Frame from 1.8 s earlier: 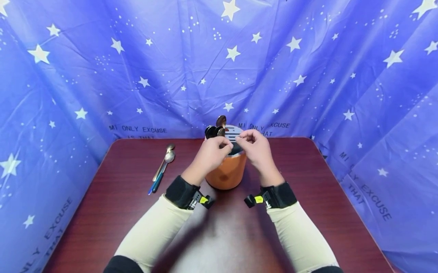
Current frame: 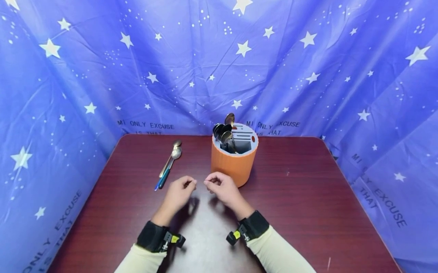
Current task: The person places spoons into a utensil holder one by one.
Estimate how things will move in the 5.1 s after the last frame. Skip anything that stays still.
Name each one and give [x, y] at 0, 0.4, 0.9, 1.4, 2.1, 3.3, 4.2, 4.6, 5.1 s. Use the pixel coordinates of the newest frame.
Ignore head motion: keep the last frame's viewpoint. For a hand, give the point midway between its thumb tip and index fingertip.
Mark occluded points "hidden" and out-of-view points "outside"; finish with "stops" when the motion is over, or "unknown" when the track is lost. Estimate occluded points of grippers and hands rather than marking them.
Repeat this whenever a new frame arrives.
gold spoon with green handle: [170, 167] [170, 167] [170, 164] [171, 165] [185, 180] [204, 195] [210, 203] [212, 199] [215, 190]
iridescent purple spoon: [164, 174] [164, 174] [164, 174] [168, 165] [180, 178] [187, 185] stops
left hand: [198, 184] [175, 177] [166, 178] [170, 180] [186, 197] [204, 212] [212, 217] [216, 219] [219, 208]
right hand: [209, 183] [209, 184] [210, 184] [209, 184] [209, 187] [212, 195] [212, 201] [211, 193] [215, 183]

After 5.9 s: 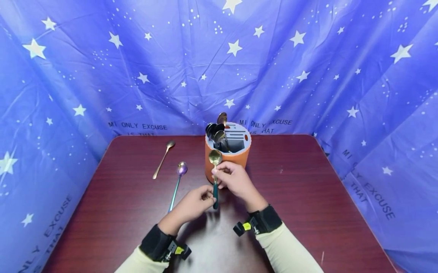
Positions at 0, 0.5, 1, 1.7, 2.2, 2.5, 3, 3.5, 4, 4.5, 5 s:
gold spoon with green handle: [216, 179] [223, 169] [229, 156] [238, 134] [238, 127] [235, 141] [227, 147] stops
left hand: [219, 199] [226, 190] [233, 178] [238, 157] [238, 144] [236, 143] [231, 150] [215, 167] [206, 183] [192, 192] [181, 195]
right hand: [216, 172] [223, 162] [231, 148] [240, 124] [241, 118] [241, 124] [239, 135] [218, 158] [205, 177] [201, 188] [200, 192]

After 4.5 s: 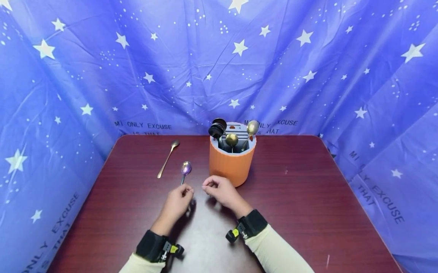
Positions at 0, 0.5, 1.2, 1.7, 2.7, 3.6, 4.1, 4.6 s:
iridescent purple spoon: [182, 184] [179, 183] [180, 183] [187, 188] [202, 203] [211, 209] [214, 200] [217, 193]
left hand: [196, 192] [185, 194] [182, 192] [188, 198] [202, 211] [213, 214] [217, 217] [222, 218]
right hand: [206, 188] [204, 191] [205, 192] [206, 194] [209, 200] [210, 202] [212, 190] [217, 180]

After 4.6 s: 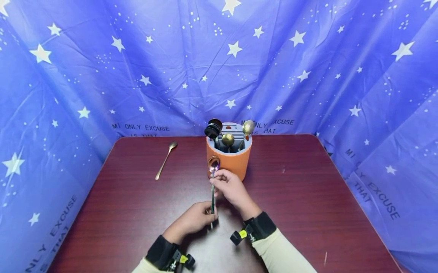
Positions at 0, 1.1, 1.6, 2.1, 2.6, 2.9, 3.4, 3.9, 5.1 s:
iridescent purple spoon: [213, 192] [223, 170] [229, 153] [233, 135] [234, 133] [233, 137] [230, 131] stops
left hand: [219, 218] [225, 187] [231, 170] [235, 152] [235, 143] [235, 145] [228, 147] [222, 153] [192, 181]
right hand: [214, 180] [227, 160] [231, 142] [235, 124] [235, 120] [235, 124] [232, 136] [222, 148] [200, 182]

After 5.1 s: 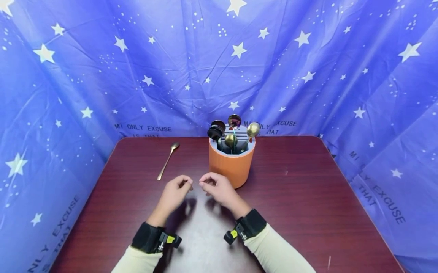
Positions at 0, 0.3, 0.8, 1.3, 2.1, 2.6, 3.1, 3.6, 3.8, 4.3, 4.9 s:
slender gold spoon: [168, 161] [168, 161] [169, 160] [170, 159] [175, 177] [181, 186] [193, 204] [196, 211] [197, 213] [207, 220] [212, 203]
left hand: [194, 183] [183, 180] [170, 172] [166, 171] [178, 192] [188, 204] [198, 224] [199, 217] [199, 220] [214, 222] [217, 220]
right hand: [203, 184] [203, 186] [204, 187] [205, 187] [203, 191] [203, 193] [207, 198] [207, 201] [207, 203] [207, 213] [212, 194]

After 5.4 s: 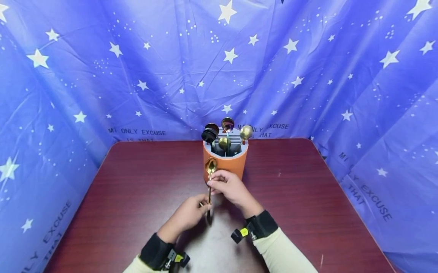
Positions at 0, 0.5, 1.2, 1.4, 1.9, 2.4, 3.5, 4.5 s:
slender gold spoon: [210, 190] [219, 168] [231, 136] [233, 129] [233, 131] [223, 142] stops
left hand: [214, 207] [223, 188] [233, 160] [235, 152] [235, 150] [229, 152] [206, 173] [214, 171]
right hand: [212, 182] [222, 161] [235, 126] [236, 119] [237, 121] [242, 134] [245, 171] [239, 172]

